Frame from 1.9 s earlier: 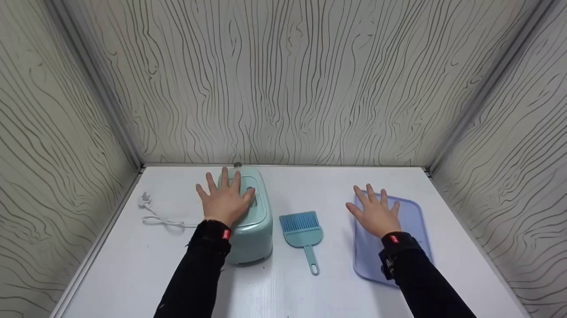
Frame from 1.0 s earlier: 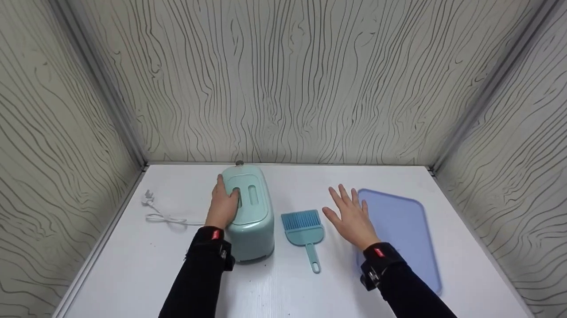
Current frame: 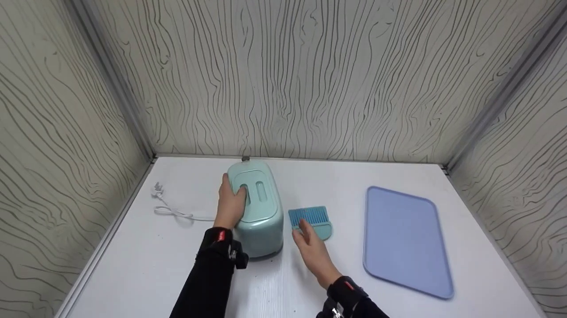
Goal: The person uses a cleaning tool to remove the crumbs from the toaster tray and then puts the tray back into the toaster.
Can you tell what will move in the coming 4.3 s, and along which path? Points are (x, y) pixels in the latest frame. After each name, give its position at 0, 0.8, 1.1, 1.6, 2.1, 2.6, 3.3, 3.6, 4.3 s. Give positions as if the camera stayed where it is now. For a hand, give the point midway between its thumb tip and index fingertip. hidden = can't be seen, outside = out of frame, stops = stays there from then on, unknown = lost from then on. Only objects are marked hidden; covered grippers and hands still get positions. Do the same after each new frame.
mint green toaster: (258, 209) (259, 209) (260, 208) (263, 205) (265, 202) (264, 200) hidden hidden (264, 200)
right hand: (304, 231) (299, 242) (298, 246) (291, 246) (292, 242) (290, 241) stops

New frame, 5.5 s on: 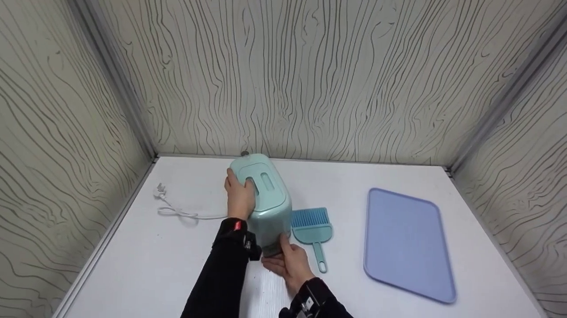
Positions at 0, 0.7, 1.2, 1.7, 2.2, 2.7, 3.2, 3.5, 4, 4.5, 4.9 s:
metal crumb tray: (272, 251) (272, 251) (271, 251) (272, 251) (273, 252) (275, 254) (276, 255) (276, 255) (276, 258) stops
right hand: (286, 249) (285, 251) (284, 255) (284, 256) (286, 258) (288, 263) (289, 265) (291, 267) (292, 271) (293, 275) (294, 277)

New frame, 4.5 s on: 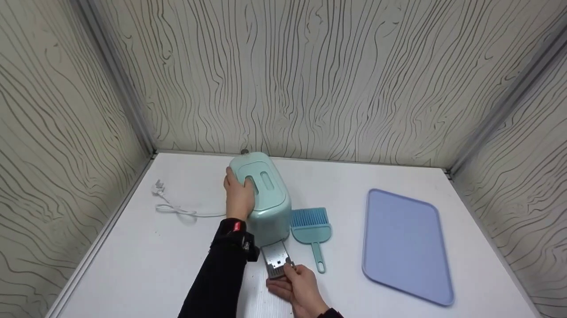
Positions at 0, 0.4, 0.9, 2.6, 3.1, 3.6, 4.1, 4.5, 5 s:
metal crumb tray: (276, 259) (277, 260) (278, 262) (287, 273) (296, 274) (311, 270) (326, 255) (332, 247) (335, 241)
right hand: (291, 274) (292, 276) (294, 281) (310, 305) (321, 309) (334, 304) (348, 287) (353, 279) (355, 273)

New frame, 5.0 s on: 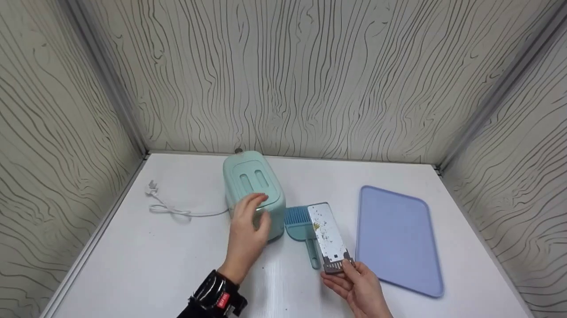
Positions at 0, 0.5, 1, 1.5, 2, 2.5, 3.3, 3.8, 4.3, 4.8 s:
metal crumb tray: (329, 237) (327, 232) (323, 237) (320, 240) (318, 242) (319, 240) (316, 242) (320, 243) stops
left hand: (274, 212) (324, 264) (330, 274) (329, 279) (328, 280) (324, 278) (316, 275) (313, 271) (310, 269) (304, 268)
right hand: (349, 268) (348, 265) (342, 270) (340, 275) (338, 276) (335, 277) (331, 279) (325, 283) (319, 284) (313, 286)

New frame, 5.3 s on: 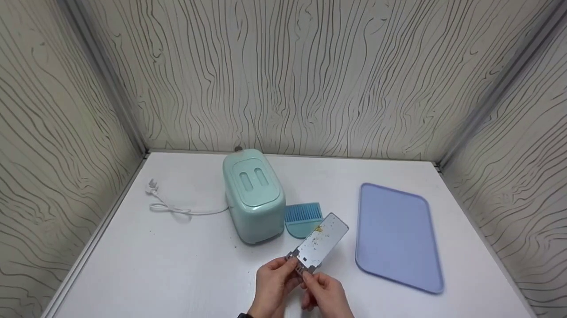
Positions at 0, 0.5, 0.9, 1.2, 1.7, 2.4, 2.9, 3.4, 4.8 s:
metal crumb tray: (319, 243) (311, 238) (304, 236) (305, 236) (304, 235) (302, 236) (302, 238) stops
teal hand brush: (303, 225) (303, 225) (303, 225) (303, 225) (297, 217) (331, 238) (369, 232) (391, 237) (367, 249)
lavender plastic tray: (398, 236) (398, 236) (398, 236) (398, 236) (398, 236) (398, 236) (398, 236) (398, 236) (371, 238)
left hand: (303, 266) (295, 259) (288, 257) (289, 257) (288, 257) (288, 258) (288, 260) stops
right hand: (309, 286) (320, 281) (334, 272) (325, 268) (327, 263) (361, 253) (400, 226) (416, 225) (389, 238)

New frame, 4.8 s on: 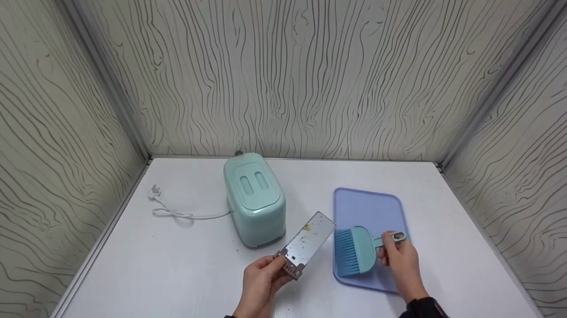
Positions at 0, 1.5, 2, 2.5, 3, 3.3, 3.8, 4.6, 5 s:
metal crumb tray: (306, 243) (302, 244) (301, 243) (304, 244) (312, 252) (314, 254) (317, 256) (316, 259) (313, 261)
teal hand brush: (363, 248) (325, 271) (342, 260) (377, 231) (345, 212) (318, 215) (318, 220) (337, 222) (346, 222)
lavender plastic tray: (372, 239) (330, 253) stops
right hand: (390, 239) (348, 256) (370, 248) (408, 229) (377, 208) (349, 206) (346, 212) (361, 214) (369, 216)

